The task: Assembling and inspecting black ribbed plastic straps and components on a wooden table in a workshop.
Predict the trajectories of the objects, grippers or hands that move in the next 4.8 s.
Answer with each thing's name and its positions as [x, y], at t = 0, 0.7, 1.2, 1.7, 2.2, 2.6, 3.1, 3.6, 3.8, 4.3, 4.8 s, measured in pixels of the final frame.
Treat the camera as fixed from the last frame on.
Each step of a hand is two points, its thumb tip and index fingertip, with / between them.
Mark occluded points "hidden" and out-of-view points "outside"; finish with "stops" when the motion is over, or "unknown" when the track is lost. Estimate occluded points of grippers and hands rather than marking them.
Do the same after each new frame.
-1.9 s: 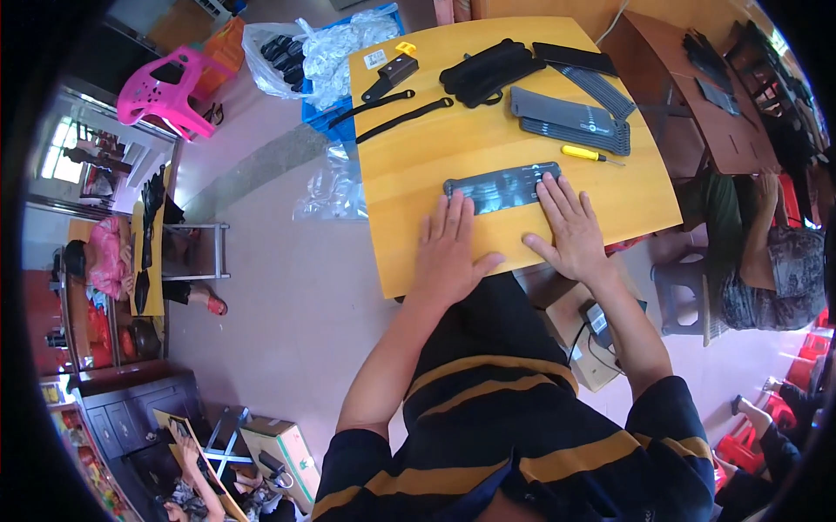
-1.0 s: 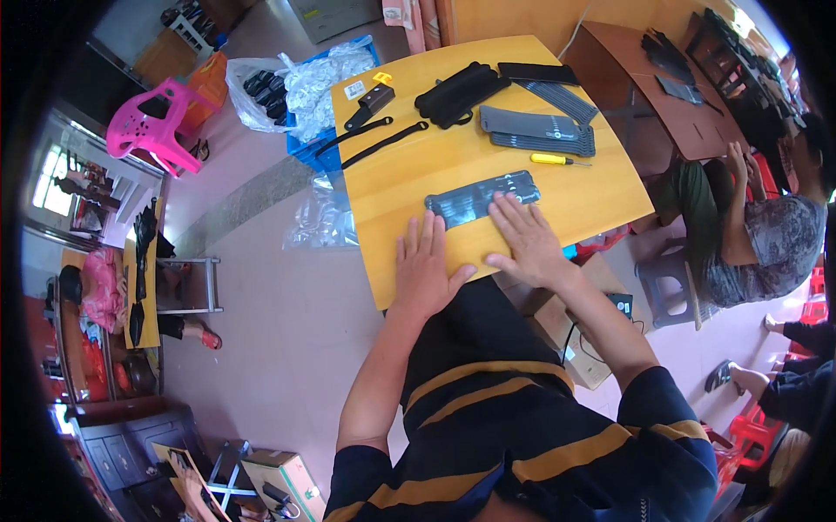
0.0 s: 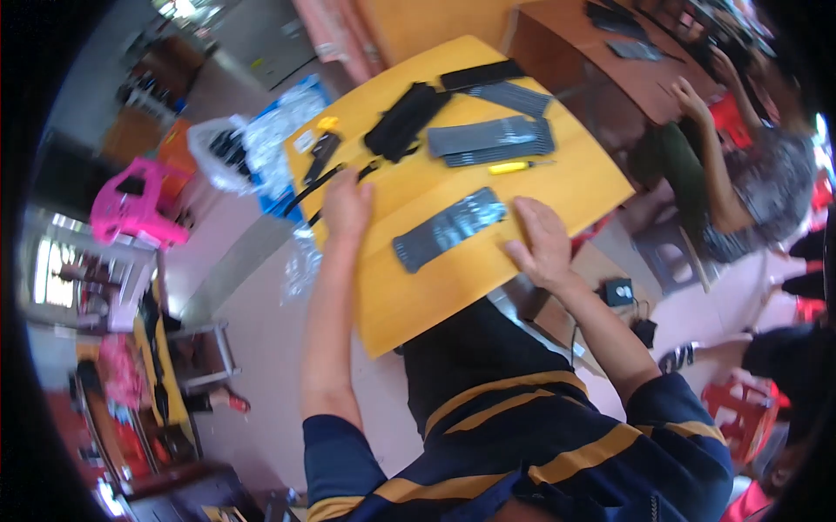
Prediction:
black strap with loop end and white logo: [366, 171] [380, 236] [467, 315] [449, 296] [456, 288] [465, 265] [464, 257] [455, 245] [454, 244] stops
left hand: [366, 186]/[354, 169] [368, 217]/[368, 215] [441, 277]/[445, 272] [429, 304]/[423, 289] [427, 304]/[424, 298] [426, 300]/[420, 297] [423, 292]/[418, 289] [419, 281]/[416, 278] stops
right hand: [506, 243]/[520, 202] [508, 234]/[507, 205] [455, 280]/[453, 279] [462, 282]/[460, 285] [477, 281]/[481, 281] [515, 242]/[516, 244] [514, 226]/[508, 224] [508, 218]/[503, 215] stops

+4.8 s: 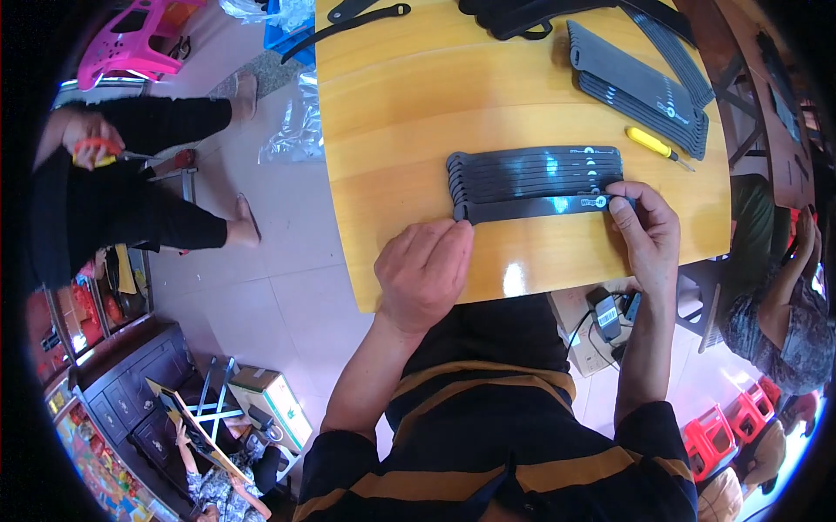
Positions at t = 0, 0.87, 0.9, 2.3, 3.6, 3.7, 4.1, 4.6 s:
black strap with loop end and white logo: [536, 206] [537, 205] [537, 205] [537, 205] [542, 204] [543, 204] [540, 205] [555, 216]

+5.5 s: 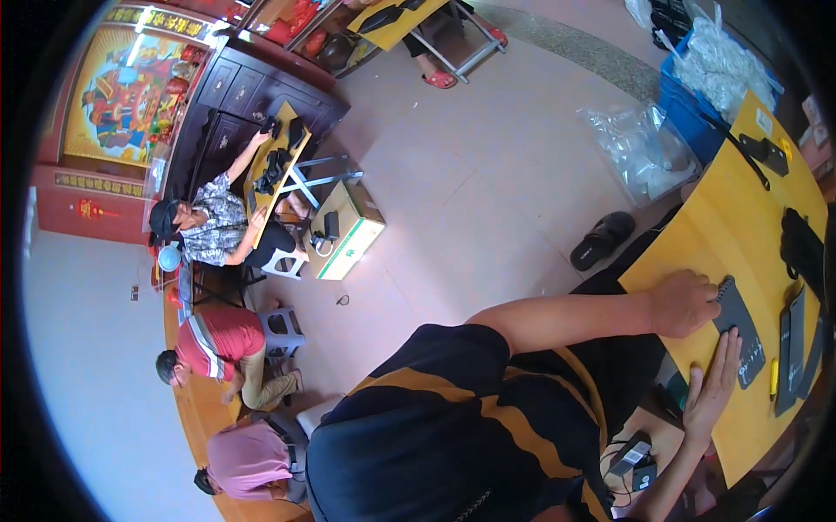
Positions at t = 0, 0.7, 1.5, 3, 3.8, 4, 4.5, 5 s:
black strap with loop end and white logo: [731, 326] [736, 347] stops
black strap with loop end and white logo: [739, 147] [739, 147] [739, 147] [739, 147] [758, 190] [772, 263] [699, 409] [680, 418]
left hand: [704, 320]/[699, 312] [709, 362]/[737, 314] [710, 361]/[738, 314] [727, 174]/[732, 152] [753, 184]/[750, 182] [769, 254]/[770, 256] [715, 378]/[731, 370] [692, 363]/[706, 370]
right hand: [702, 363]/[727, 333] [725, 378]/[751, 353] [699, 361]/[733, 330] [726, 399]/[754, 390] [725, 393]/[751, 390] [734, 404]/[755, 394] [706, 398]/[703, 387] [700, 386]/[692, 380]

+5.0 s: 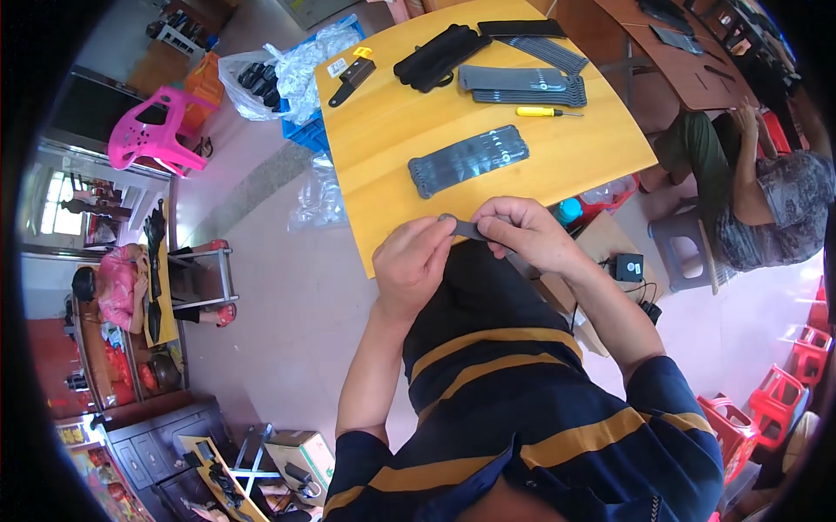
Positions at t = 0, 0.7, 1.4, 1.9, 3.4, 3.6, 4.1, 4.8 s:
black strap with loop end and white logo: [503, 251] [477, 186] [476, 178] stops
left hand: [448, 233]/[450, 220] [429, 216]/[427, 209] [428, 218]/[428, 209] [428, 218]/[429, 207] [432, 217]/[431, 207] [431, 216]/[430, 206] [430, 216]/[429, 204] [428, 221]/[431, 198]
right hand: [480, 223]/[474, 230] [530, 180]/[527, 178] [534, 164]/[536, 161] [540, 157]/[540, 157] stops

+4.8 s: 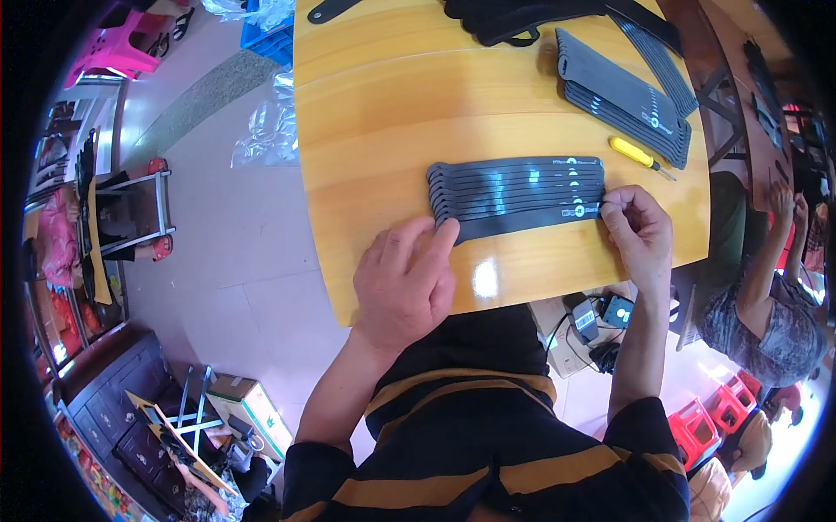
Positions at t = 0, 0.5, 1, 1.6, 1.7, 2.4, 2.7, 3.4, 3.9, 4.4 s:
black strap with loop end and white logo: [528, 221] [525, 222] [527, 219] [519, 217] [518, 216] [566, 192] [503, 191] [210, 312] [308, 341] [391, 358]
left hand: [436, 258]/[450, 230] [432, 255]/[449, 227] [440, 251]/[447, 223] [452, 245]/[452, 218] [470, 249]/[467, 216] [573, 205]/[552, 213] [486, 185]/[479, 186] [172, 329]/[186, 338] [321, 351]/[322, 347] [407, 373]/[395, 374]
right hand: [605, 205]/[606, 203] [600, 208]/[601, 207] [602, 211]/[604, 212] [588, 223]/[595, 222] [570, 223]/[577, 217] [587, 213]/[584, 203] [573, 221]/[570, 202] [485, 263]/[501, 194] [566, 255]/[603, 209] [483, 309]/[481, 282]

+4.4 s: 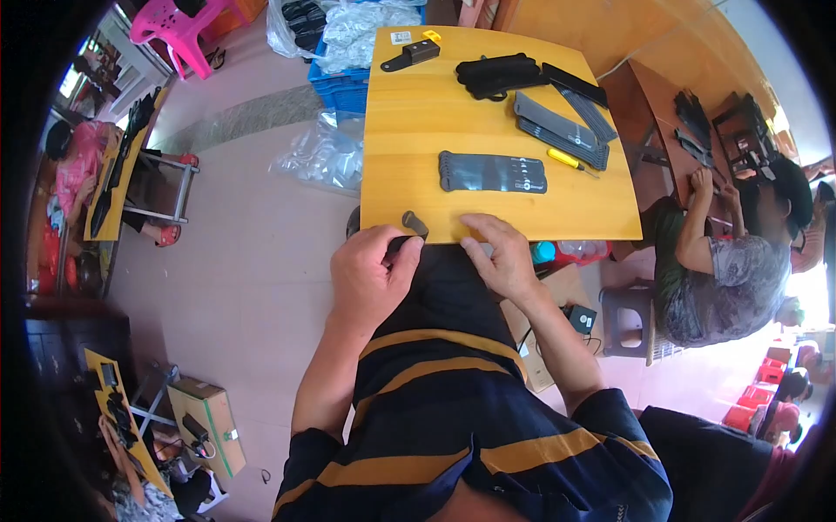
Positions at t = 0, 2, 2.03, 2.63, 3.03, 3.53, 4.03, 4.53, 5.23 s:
black strap with loop end and white logo: [492, 184] [492, 184] [492, 184] [492, 184] [492, 184] [492, 184] [479, 184] [489, 203] [509, 238]
black strap with loop end and white logo: [406, 238] [424, 119] stops
left hand: [418, 240]/[409, 243] [386, 150]/[384, 152] [385, 150]/[381, 151] [438, 190]/[429, 190] [442, 194]/[432, 195] [438, 192]/[432, 194] [454, 201]/[449, 202] [566, 344]/[564, 339] [476, 241]/[466, 246]
right hand: [467, 242]/[466, 220] [504, 201]/[501, 191] [502, 200]/[499, 190] [473, 181]/[464, 171] [447, 180]/[452, 173] [444, 179]/[446, 167] [445, 181]/[449, 171] [441, 179]/[448, 168] [510, 211]/[480, 224]

